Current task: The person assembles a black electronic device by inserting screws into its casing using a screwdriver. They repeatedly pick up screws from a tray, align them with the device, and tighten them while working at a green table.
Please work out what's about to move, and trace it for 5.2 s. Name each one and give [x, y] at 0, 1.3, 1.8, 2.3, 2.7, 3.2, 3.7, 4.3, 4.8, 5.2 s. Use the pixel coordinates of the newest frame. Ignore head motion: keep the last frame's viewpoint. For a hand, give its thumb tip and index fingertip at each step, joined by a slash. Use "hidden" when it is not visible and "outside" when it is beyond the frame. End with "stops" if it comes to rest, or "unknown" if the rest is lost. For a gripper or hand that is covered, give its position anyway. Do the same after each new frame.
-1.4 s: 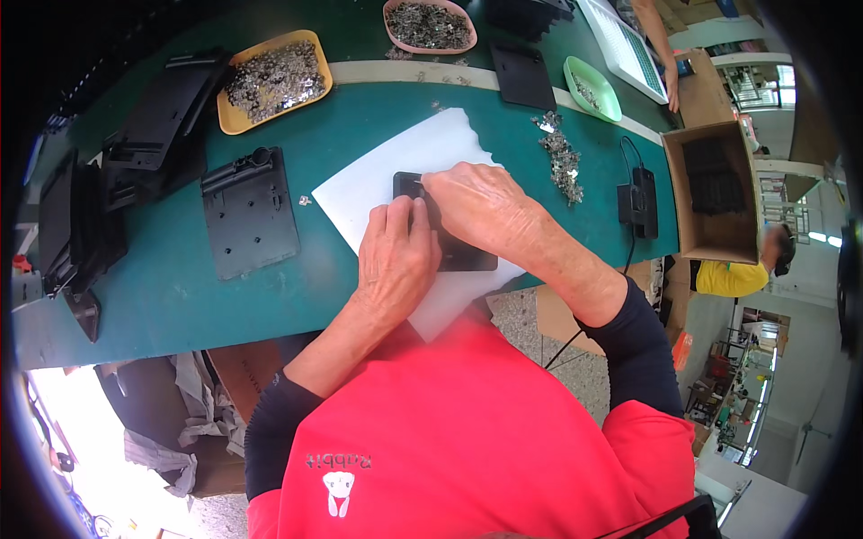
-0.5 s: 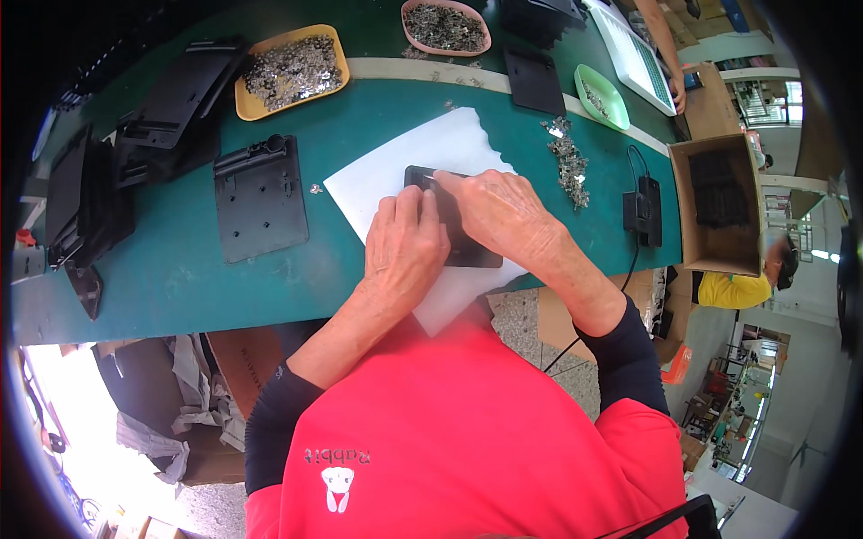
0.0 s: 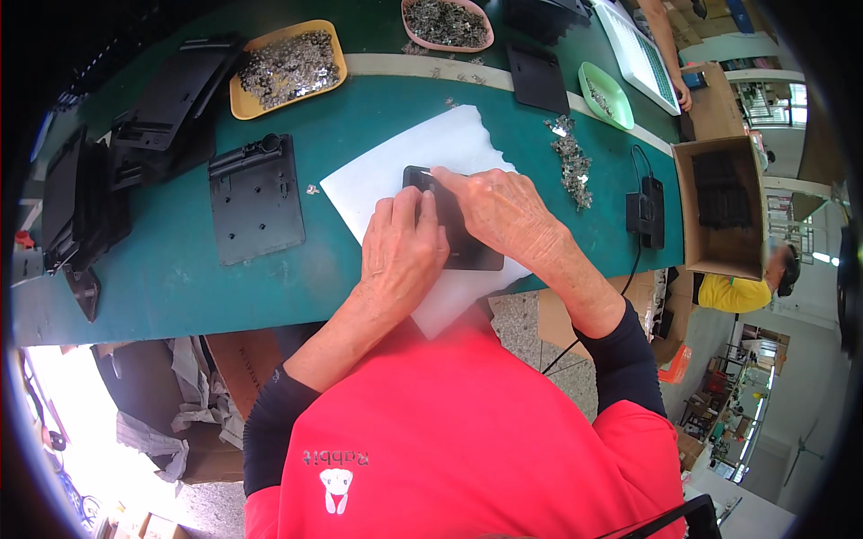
black plastic casing: [453, 221] [447, 218] [443, 216] [439, 217] [443, 215] [443, 211] [451, 211] [446, 227] [447, 226] [429, 206]
screwdriver with pale yellow handle: [452, 182] [450, 178] [454, 185] [447, 197] [445, 192] [445, 189] [470, 155] [466, 164] [467, 167] [481, 165]
left hand: [429, 233]/[430, 193] [412, 185]/[401, 162] [401, 172]/[396, 155] [402, 183]/[396, 160] [406, 183]/[400, 162] [407, 179]/[399, 160] [407, 186]/[400, 158] [290, 86]/[285, 79] [281, 82]/[277, 84] [280, 78]/[278, 79]
right hand: [466, 196]/[445, 174] [458, 185]/[434, 174] [460, 191]/[437, 171] [455, 210]/[444, 196] [453, 211]/[438, 181] [451, 203]/[444, 186] [468, 167]/[468, 158] [466, 176]/[471, 175] [456, 207]/[473, 184] [460, 177]/[477, 183]

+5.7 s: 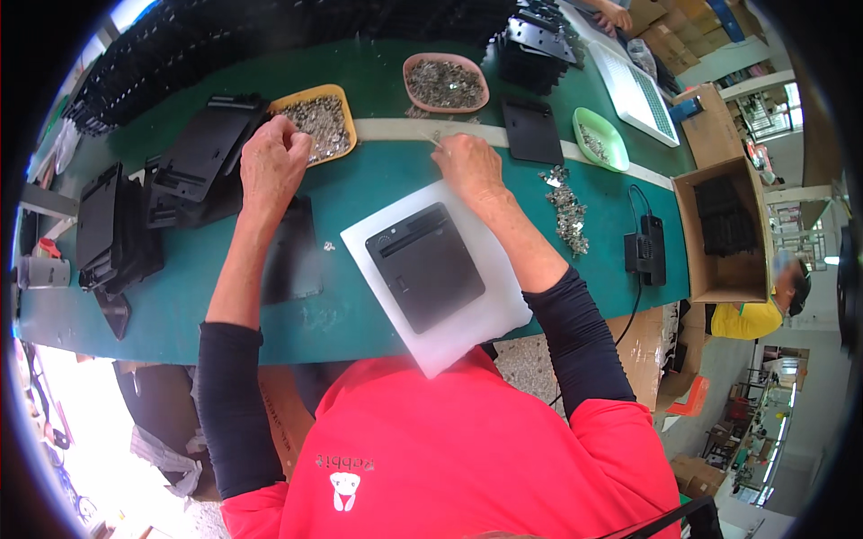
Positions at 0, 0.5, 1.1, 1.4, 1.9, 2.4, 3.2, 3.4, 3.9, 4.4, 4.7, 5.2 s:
black plastic casing: [426, 267] [430, 262] [427, 239] [412, 247] [423, 271] [418, 275] stops
screwdriver with pale yellow handle: [445, 148] [484, 215] [492, 271] [449, 313] [502, 246] [485, 269] [485, 256] [490, 267] [493, 266] [490, 265] [474, 267] [466, 273]
small metal clip: hidden [391, 278] hidden hidden hidden [450, 257] [452, 259] [452, 261] [452, 256] [429, 255] [421, 254] [419, 252]
left hand: [297, 138]/[292, 144] [381, 284]/[382, 284] [417, 189]/[411, 189] [435, 180]/[429, 180] [411, 238]/[409, 233] [444, 260]/[448, 266] [446, 264]/[451, 267] [448, 267]/[452, 267] [447, 261]/[454, 263] [424, 258]/[429, 263] [410, 258]/[414, 264] [411, 255]/[413, 260]
right hand: [438, 156]/[446, 156] [466, 223]/[473, 229] [462, 273]/[460, 275] [428, 325]/[423, 321] [478, 257]/[478, 254] [461, 269]/[463, 261] [459, 273]/[462, 257] [461, 274]/[465, 257] [464, 270]/[467, 250] [478, 275]/[479, 262] [472, 277]/[472, 267] [471, 279]/[469, 271]

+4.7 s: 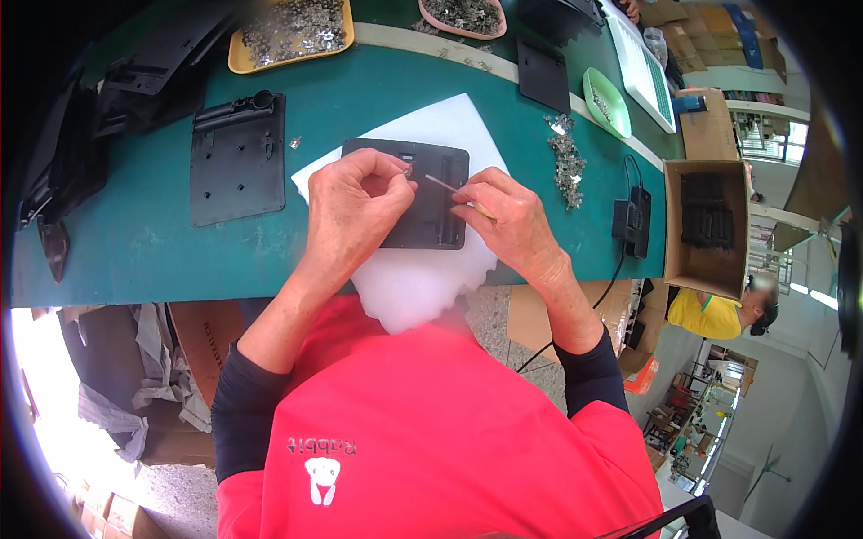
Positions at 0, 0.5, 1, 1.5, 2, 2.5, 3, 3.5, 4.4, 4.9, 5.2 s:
screwdriver with pale yellow handle: [465, 198] [456, 204] [494, 204] [474, 203] [496, 199] [450, 220] [442, 222] [445, 226] [477, 216] [481, 177] [465, 183]
left hand: [395, 176]/[398, 184] [396, 174]/[397, 180] [393, 179]/[395, 184] [427, 209]/[422, 213] [417, 167]/[410, 172] [412, 161]/[408, 156] [425, 149]/[424, 145] [421, 153]/[420, 148] [419, 179]/[429, 147] [398, 202]/[391, 156] [399, 206]/[416, 170]
right hand: [461, 210]/[464, 198] [460, 211]/[460, 202] [469, 203]/[463, 180] [444, 211]/[444, 203] [476, 198]/[475, 187] [452, 223]/[448, 203] [444, 226]/[443, 204] [442, 231]/[445, 211] [458, 221]/[466, 192] [477, 186]/[468, 169] [473, 192]/[460, 172]

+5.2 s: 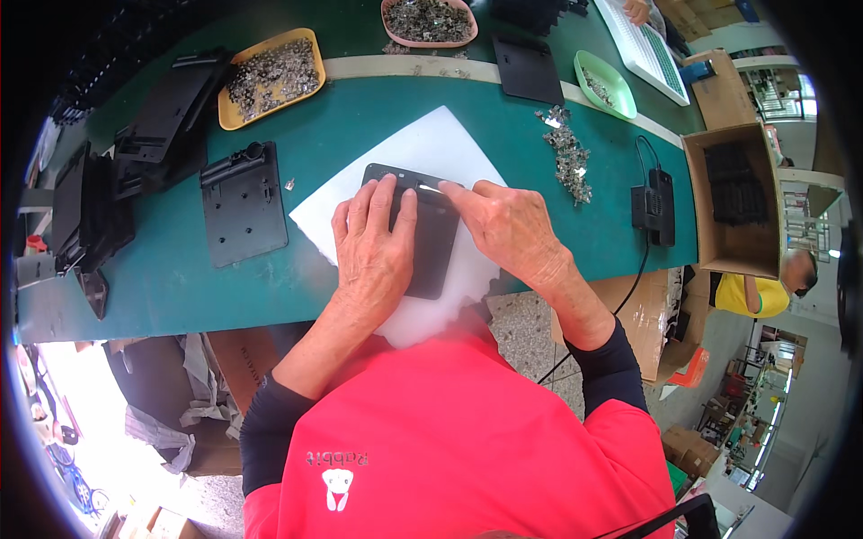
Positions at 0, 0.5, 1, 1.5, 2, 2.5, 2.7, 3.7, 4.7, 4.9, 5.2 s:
black plastic casing: [406, 230] [406, 231] [408, 230] [403, 230] [407, 229] [409, 228] [409, 229] [361, 212] stops
screwdriver with pale yellow handle: [457, 195] [451, 199] [450, 199] [442, 201] [416, 197] [410, 194] [411, 197] [485, 172] [445, 227] [444, 227] [472, 154]
left hand: [396, 228]/[405, 191] [396, 232]/[409, 196] [400, 235]/[414, 199] [401, 231]/[416, 197] [400, 239]/[360, 190] [398, 240]/[360, 185] [398, 241]/[360, 185] [386, 245]/[411, 220] [405, 236]/[404, 231] [407, 237]/[401, 222] [409, 234]/[396, 202]
right hand: [467, 204]/[451, 185] [465, 209]/[441, 185] [467, 211]/[438, 183] [439, 215]/[422, 196] [433, 214]/[406, 183] [424, 216]/[397, 182] [421, 220]/[396, 186] [469, 154]/[454, 155] [442, 230]/[441, 232] [441, 230]/[437, 227] [461, 155]/[446, 150]

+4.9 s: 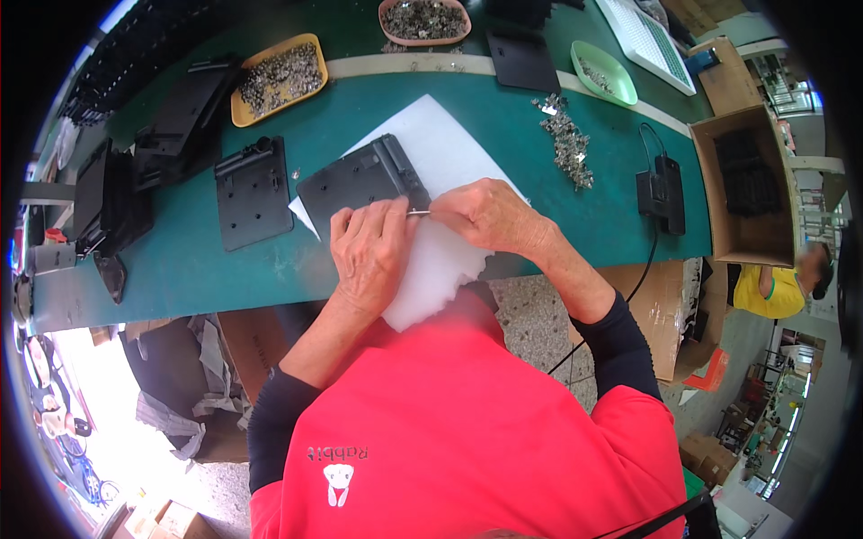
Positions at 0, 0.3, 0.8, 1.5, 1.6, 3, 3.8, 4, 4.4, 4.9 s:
black plastic casing: [364, 194] [366, 197] [362, 196] [364, 198] [364, 198] [364, 201] [373, 190] [365, 170] [424, 159] [532, 54]
screwdriver with pale yellow handle: [445, 213] [467, 140] [440, 191] [420, 120] [420, 120] [404, 114] [480, 137] [461, 166] [498, 144] [554, 106]
left hand: [408, 222]/[401, 207] [411, 221]/[397, 189] [410, 220]/[398, 181] [413, 216]/[401, 178] [413, 215]/[401, 177] [422, 217]/[403, 174] [397, 226]/[364, 157] [387, 205]/[342, 129] [437, 207]/[402, 109] [304, 199]/[269, 160]
right hand: [441, 215]/[439, 214] [456, 141]/[442, 137] [421, 192]/[422, 167] [393, 134]/[415, 139] [397, 128]/[415, 136] [377, 130]/[391, 127] [461, 147]/[452, 147] [438, 168]/[433, 168] [471, 145]/[458, 148] [553, 82]/[548, 84]

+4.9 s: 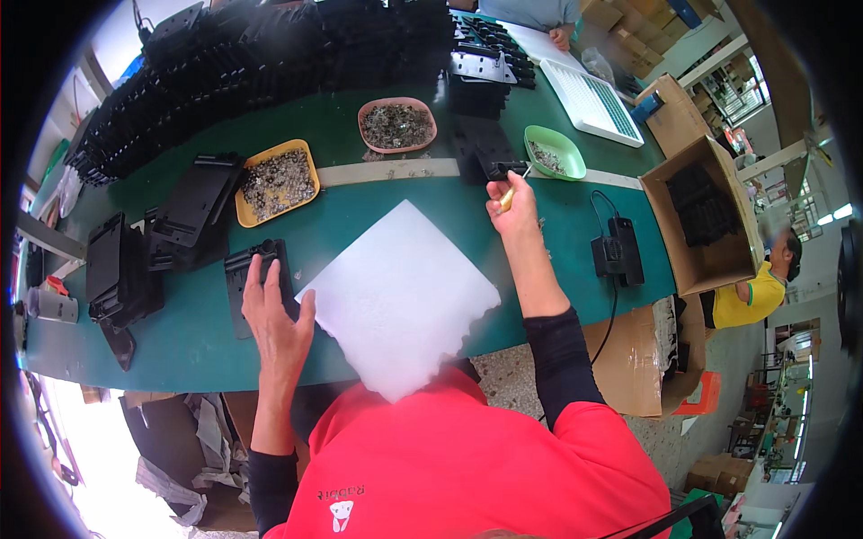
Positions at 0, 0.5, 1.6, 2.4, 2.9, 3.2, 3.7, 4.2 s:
black plastic casing: [260, 287] [260, 287] [272, 273] [349, 304] [377, 299] stops
screwdriver with pale yellow handle: [511, 193] [503, 194] [501, 207] [445, 246] [427, 240] [411, 240] [400, 258] [401, 241]
small metal clip: hidden hidden hidden [412, 261] [395, 247] [380, 242] hidden hidden
left hand: [305, 297]/[274, 261] [277, 312]/[246, 290] [291, 246]/[248, 220] [308, 268]/[315, 254] [353, 276]/[335, 266] [355, 271]/[345, 262] stops
right hand: [509, 171]/[504, 173] [500, 169]/[491, 173] [505, 213]/[501, 207] [419, 263]/[424, 260] [400, 247]/[407, 245] [386, 247]/[393, 243] [381, 251]/[387, 248] [383, 254]/[388, 245]

